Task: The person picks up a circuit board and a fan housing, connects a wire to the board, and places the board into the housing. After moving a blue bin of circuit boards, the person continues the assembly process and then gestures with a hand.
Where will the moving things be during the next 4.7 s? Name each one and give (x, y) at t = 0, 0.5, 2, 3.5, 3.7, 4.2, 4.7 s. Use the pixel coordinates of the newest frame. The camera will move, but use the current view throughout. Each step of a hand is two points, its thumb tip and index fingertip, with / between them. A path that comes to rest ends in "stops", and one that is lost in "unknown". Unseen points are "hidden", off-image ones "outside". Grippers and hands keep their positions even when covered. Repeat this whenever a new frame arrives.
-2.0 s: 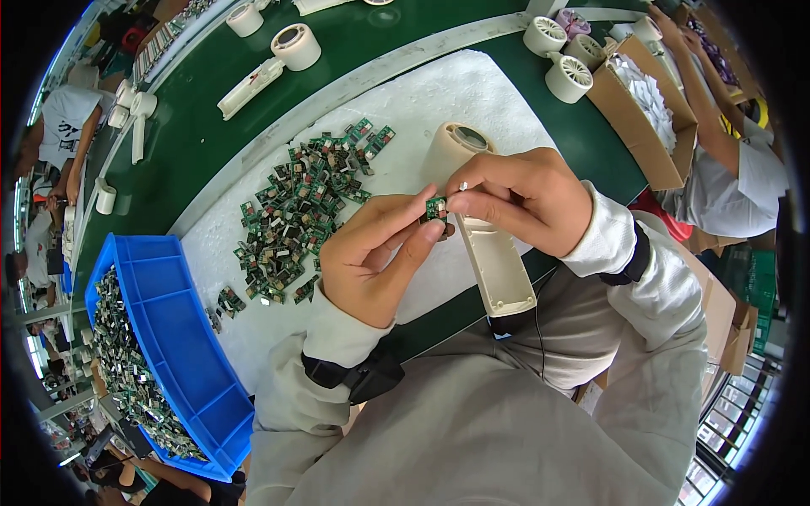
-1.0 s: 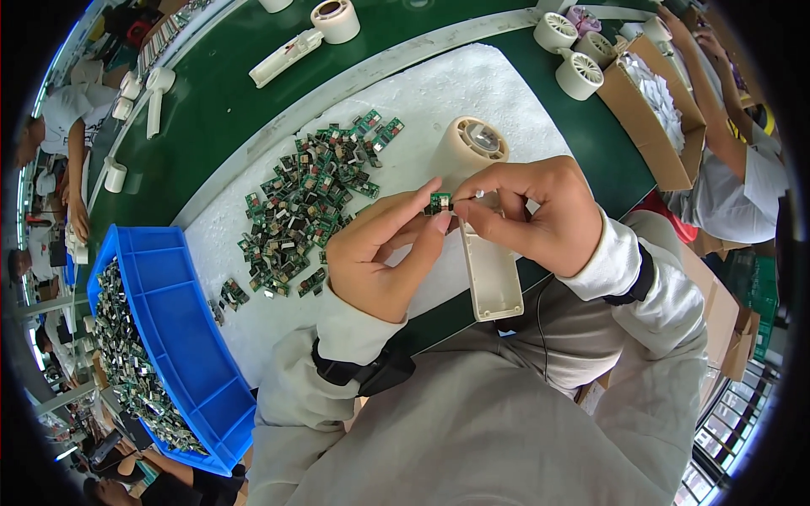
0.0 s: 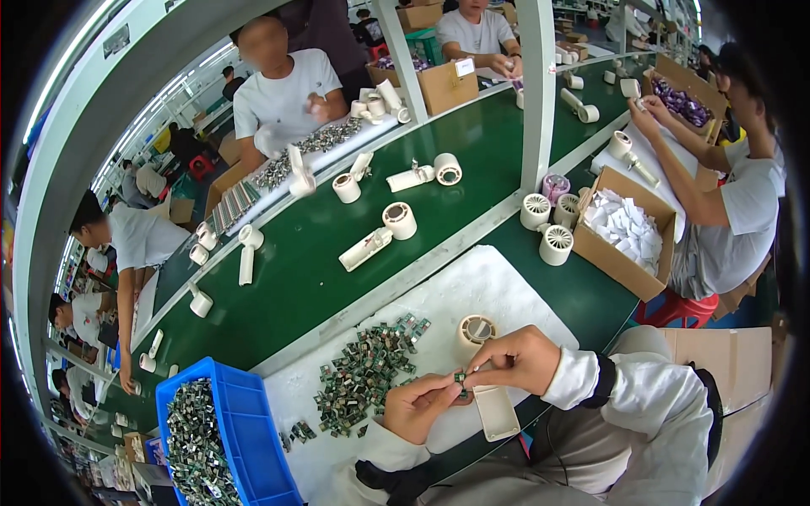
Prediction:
cream fan housing: (381, 237) (381, 237) (381, 237) (457, 187) (459, 189) (475, 327) (487, 342)
small green circuit board: (461, 379) (443, 361) (454, 344) (365, 220) stops
small green circuit board: hidden hidden hidden (478, 365) (477, 364) (502, 420) (508, 421)
left hand: (452, 394)/(458, 375) (441, 378)/(440, 362) (457, 365)/(452, 337) (463, 369)/(468, 355) (460, 367)/(462, 354) (494, 427)/(496, 417) (498, 429)/(497, 420)
right hand: (472, 383)/(471, 372) (467, 369)/(465, 357) (483, 346)/(485, 341) (462, 180)/(470, 160) (463, 177)/(474, 157) (492, 309)/(473, 279) (493, 363)/(480, 353)

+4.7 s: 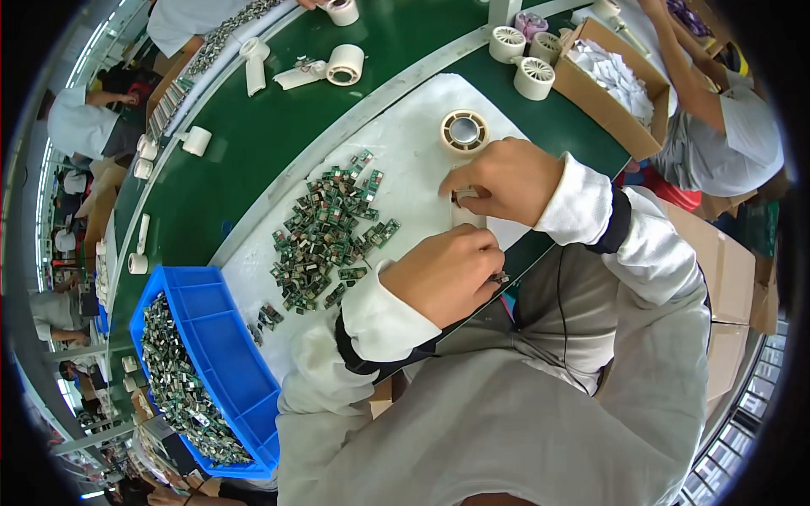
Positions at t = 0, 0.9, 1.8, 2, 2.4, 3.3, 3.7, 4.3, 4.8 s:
cream fan housing: (467, 177) (461, 221) stops
small green circuit board: (500, 277) (401, 201) (430, 205) (431, 211) (439, 211) (437, 214) (443, 215) stops
left hand: (489, 286)/(487, 276) (408, 216)/(398, 199) (421, 225)/(420, 199) (423, 225)/(423, 198) (425, 231)/(430, 206) (428, 233)/(432, 211) (433, 235)/(438, 212) (442, 238)/(446, 216) (439, 235)/(442, 219)
right hand: (475, 205)/(459, 193) (440, 197)/(439, 190) (449, 211)/(446, 201) (451, 219)/(448, 208) (455, 218)/(452, 206) (458, 215)/(453, 207) (464, 216)/(465, 206) (466, 218)/(467, 204) (459, 218)/(463, 204)

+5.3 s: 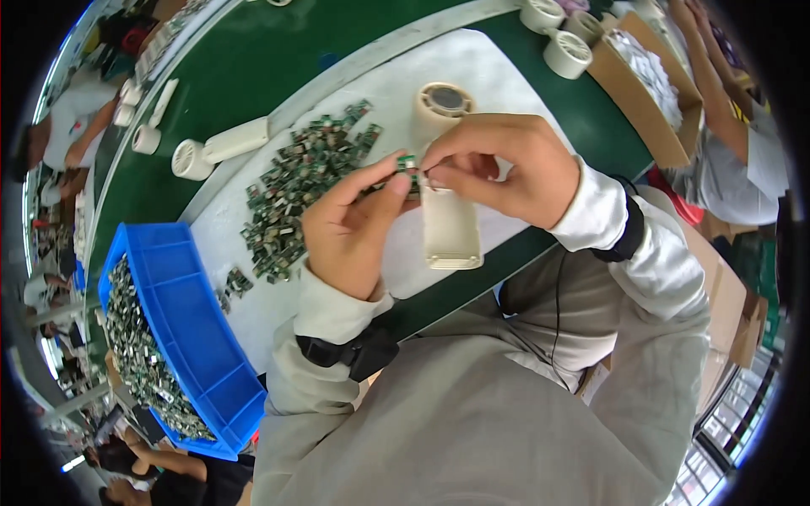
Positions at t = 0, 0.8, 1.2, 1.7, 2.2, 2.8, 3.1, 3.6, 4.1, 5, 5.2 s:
cream fan housing: (448, 196) (448, 196) (448, 196) (448, 196) (448, 196) (448, 196) (448, 196) (448, 196) (504, 77) outside outside
cream fan housing: (220, 147) (220, 147) (220, 147) (220, 147) (220, 147) (220, 147) (220, 147) (220, 147) (220, 147) (335, 31) (362, 41)
small green circuit board: (408, 166) (419, 171) (427, 177) (427, 175) (437, 180) (464, 167) (452, 164) (428, 157) (496, 47) hidden hidden
left hand: (408, 187)/(408, 159) (412, 189)/(413, 159) (421, 199)/(419, 167) (420, 195)/(420, 167) (428, 199)/(428, 167) (441, 190)/(444, 161) (439, 192)/(443, 163) (419, 188)/(408, 143) (365, 130)/(356, 122) (376, 196)/(372, 184) (379, 206)/(374, 194)
right hand: (456, 175)/(451, 161) (461, 206)/(436, 196) (468, 169)/(460, 151) (462, 199)/(448, 187) (472, 187)/(468, 176) (488, 175)/(488, 168) (476, 161)/(480, 160) (463, 152)/(462, 146) (531, 45)/(513, 61) (386, 39)/(383, 14) (404, 28)/(417, 40)

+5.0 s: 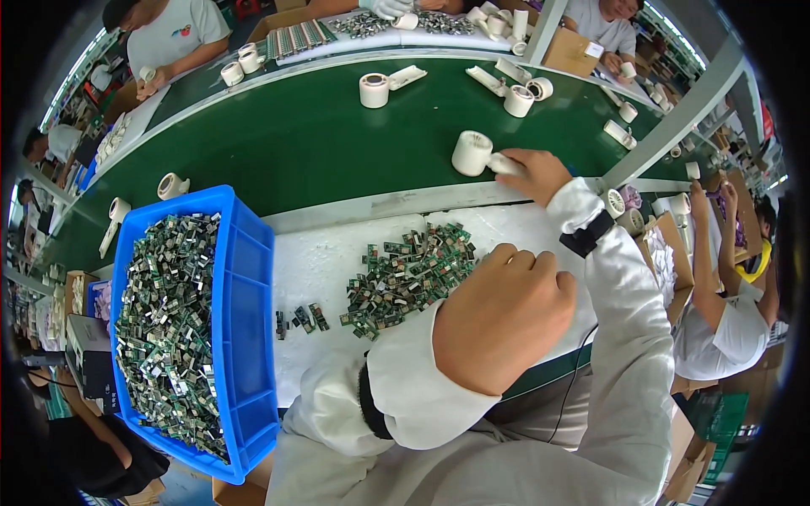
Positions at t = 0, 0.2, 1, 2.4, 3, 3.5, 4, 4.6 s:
cream fan housing: (496, 161) (520, 186) (531, 265) (539, 322) stops
small green circuit board: hidden hidden (512, 319) (501, 294) (508, 294) (521, 296) (522, 303) (529, 309)
left hand: (524, 308)/(534, 302) (516, 315)/(524, 307) (506, 322)/(515, 314) (496, 307)/(500, 283) (500, 309)/(505, 285) (508, 311)/(520, 291) (513, 319)/(523, 304) (515, 322)/(524, 310)
right hand: (501, 175)/(505, 151) (527, 179)/(523, 188) (513, 280)/(516, 263) (528, 302)/(521, 296) (525, 305)/(520, 299) (532, 308)/(533, 300) (530, 312)/(533, 307) (534, 315)/(536, 308)

